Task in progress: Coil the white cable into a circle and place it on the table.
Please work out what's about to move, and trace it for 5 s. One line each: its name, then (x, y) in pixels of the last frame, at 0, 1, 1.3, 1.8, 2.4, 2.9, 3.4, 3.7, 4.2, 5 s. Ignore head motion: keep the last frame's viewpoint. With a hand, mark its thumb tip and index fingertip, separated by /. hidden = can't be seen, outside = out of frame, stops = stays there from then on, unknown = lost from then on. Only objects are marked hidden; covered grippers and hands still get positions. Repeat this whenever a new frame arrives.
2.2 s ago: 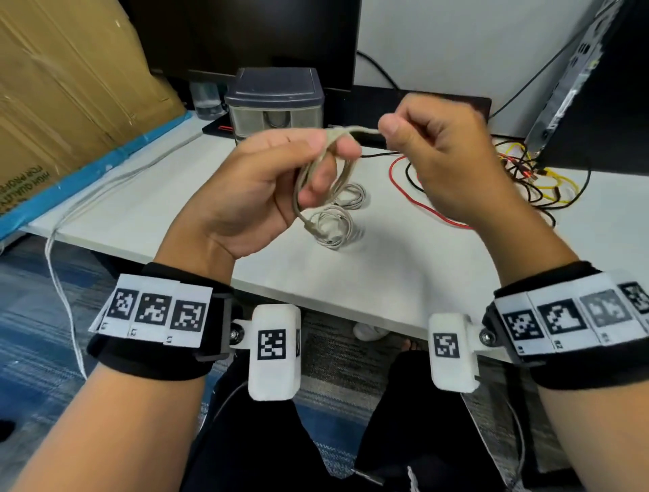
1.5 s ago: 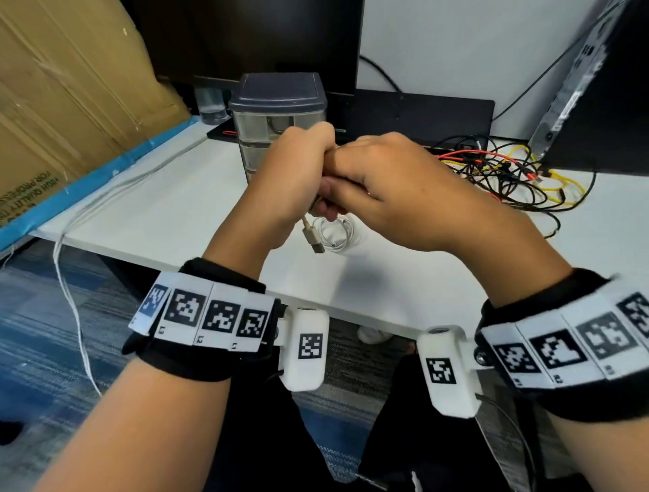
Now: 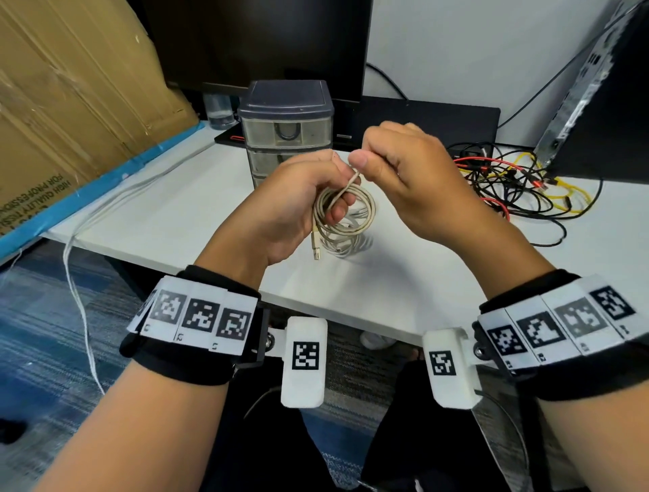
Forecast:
off-white USB cable: (344, 210) (340, 199) (350, 191) (349, 209) (350, 189) (348, 199) (346, 201) (345, 201) (351, 192) (363, 198)
left hand: (342, 184)/(353, 188) (329, 177)/(339, 166) (341, 165)/(350, 153) (367, 183)/(369, 164) (358, 183)/(366, 133) (356, 189)/(361, 161) (354, 180)/(348, 159) (347, 180)/(349, 156) (347, 185)/(358, 174) (362, 193)/(363, 174)
right hand: (353, 150)/(371, 176) (355, 172)/(352, 176) (369, 168)/(364, 166) (361, 205)/(357, 210) (356, 177)/(352, 182) (359, 213)/(343, 184) (358, 212)/(343, 177) (348, 191)/(341, 168) (369, 187)/(360, 176) (382, 186)/(368, 181)

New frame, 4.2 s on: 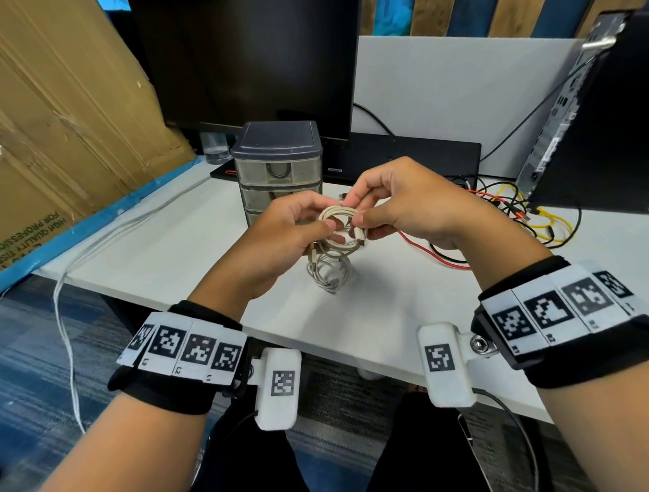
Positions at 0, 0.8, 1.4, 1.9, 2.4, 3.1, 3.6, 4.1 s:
off-white USB cable: (339, 230) (350, 236) (385, 252) (390, 287) (384, 282) (388, 289) (389, 228) (387, 211)
left hand: (335, 224)/(345, 213) (349, 231)/(350, 212) (374, 239)/(370, 231) (381, 274)/(374, 256) (378, 263)/(372, 260) (384, 277)/(378, 257) (391, 217)/(384, 230) (390, 196)/(385, 180)
right hand: (356, 225)/(346, 215) (369, 224)/(355, 219) (401, 240)/(391, 236) (400, 266)/(387, 265) (391, 255)/(380, 260) (394, 276)/(385, 271) (395, 220)/(394, 208) (395, 196)/(384, 210)

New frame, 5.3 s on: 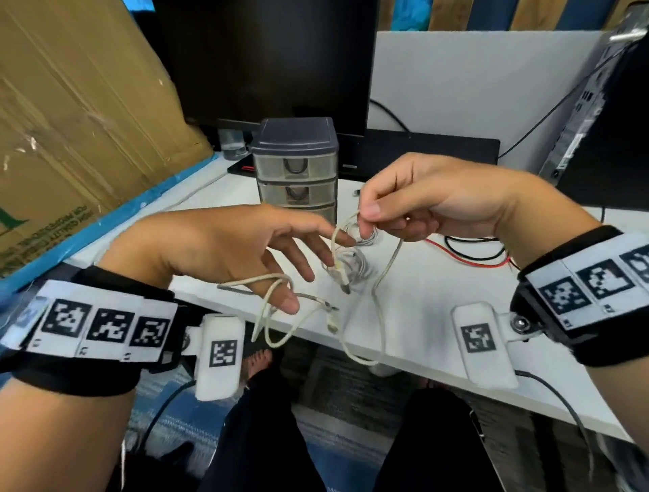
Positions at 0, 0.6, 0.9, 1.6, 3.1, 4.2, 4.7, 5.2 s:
off-white USB cable: (340, 294) (377, 310) (361, 283) (366, 310) (353, 181) (354, 229) (352, 227) (363, 216)
left hand: (300, 310)/(352, 245) (343, 221)/(341, 257) (291, 174)/(325, 191) (318, 192)/(349, 198) (335, 142)/(378, 170) (346, 190)/(351, 197) (346, 195)/(349, 200) (352, 186)/(357, 192)
right hand: (362, 219)/(368, 235) (349, 217)/(355, 237) (361, 203)/(364, 233) (329, 225)/(340, 252) (390, 135)/(399, 180) (363, 193)/(345, 196) (379, 207)/(369, 209) (385, 170)/(372, 170)

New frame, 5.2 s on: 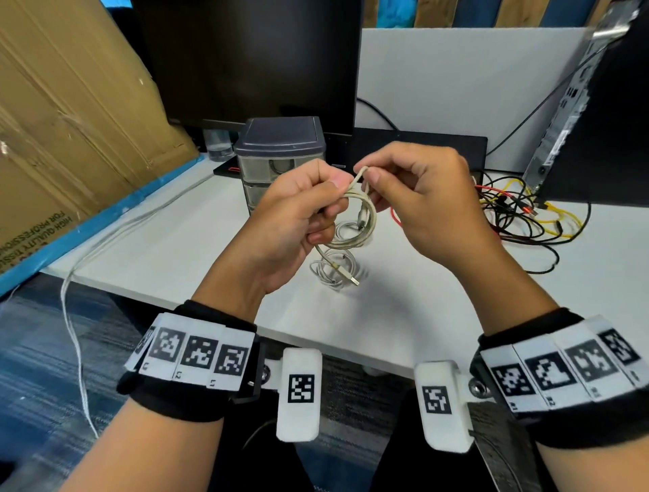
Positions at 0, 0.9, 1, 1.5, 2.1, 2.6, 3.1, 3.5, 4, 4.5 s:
off-white USB cable: (351, 219) (336, 198) (331, 196) (345, 215) (364, 214) (370, 231) (380, 237) (382, 229) (390, 262) (383, 274)
left hand: (339, 188)/(343, 195) (322, 169)/(331, 163) (310, 165)/(322, 157) (339, 170)/(354, 178) (358, 187)/(368, 182) (371, 213)/(372, 210) (377, 222)/(379, 210) (375, 215)/(378, 206) (387, 251)/(382, 245) (375, 261)/(372, 255)
right hand: (372, 171)/(359, 171) (340, 260)/(337, 265) (344, 264)/(342, 272) (352, 208)/(367, 209) (360, 207)/(382, 164) (372, 235)/(375, 184) (378, 235)/(378, 191) (389, 227)/(383, 202) (408, 258)/(404, 257) (399, 264)/(395, 263)

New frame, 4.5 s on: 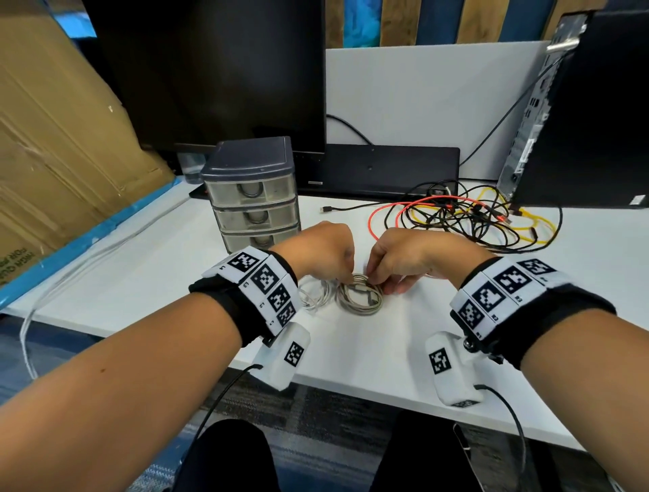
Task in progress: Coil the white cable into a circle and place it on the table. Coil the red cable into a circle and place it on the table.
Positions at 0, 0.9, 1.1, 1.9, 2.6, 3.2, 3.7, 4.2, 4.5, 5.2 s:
red USB cable: (426, 215) (426, 215) (450, 228) (440, 96) (373, 85) (273, 351) (269, 292) (279, 489) (205, 342) (256, 335)
left hand: (350, 281)/(348, 274) (389, 254)/(392, 246) (380, 262)/(384, 256) (424, 56)/(426, 43) (390, 132)/(416, 172) (288, 342)/(316, 349) (240, 221)/(255, 250) (261, 222)/(297, 233) (262, 248)/(310, 260) (274, 238)/(313, 259)
right hand: (374, 282)/(372, 281) (452, 241)/(459, 240) (452, 241)/(454, 243) (424, 13)/(434, 63) outside (366, 213)/(379, 238) (328, 232)/(322, 257) (259, 355)/(262, 379) (318, 241)/(329, 279) (299, 232)/(313, 260)

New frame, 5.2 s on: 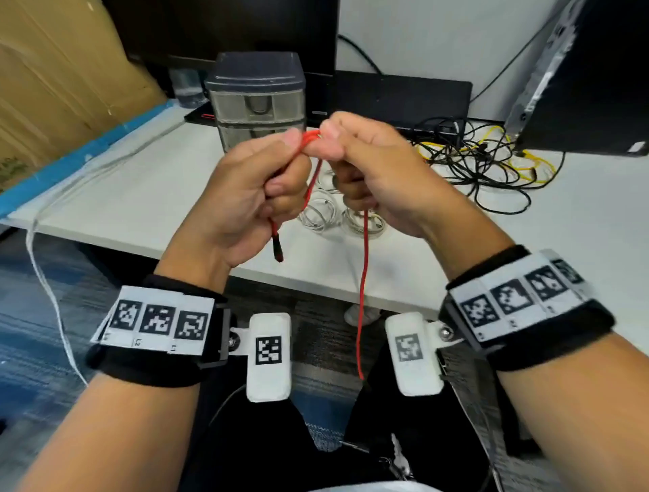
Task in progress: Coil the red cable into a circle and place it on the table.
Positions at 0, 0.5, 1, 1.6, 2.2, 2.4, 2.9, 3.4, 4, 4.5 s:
red USB cable: (312, 172) (296, 164) (273, 161) (300, 181) (309, 190) (303, 184) (310, 178) (319, 164) (327, 158) (321, 120)
left hand: (297, 134)/(335, 159) (296, 142)/(324, 170) (276, 117)/(298, 107) (292, 147)/(320, 185) (304, 160)/(304, 165) (297, 153)/(300, 159) (296, 148)/(294, 154) (307, 131)/(307, 140) (316, 117)/(326, 129) (299, 76)/(314, 85)
right hand: (322, 132)/(336, 159) (319, 136)/(339, 173) (277, 218)/(291, 248) (294, 143)/(309, 150) (320, 149)/(329, 167) (333, 165)/(331, 171) (326, 123)/(316, 125) (325, 130)/(319, 124) (325, 156)/(320, 166) (296, 190)/(293, 204)

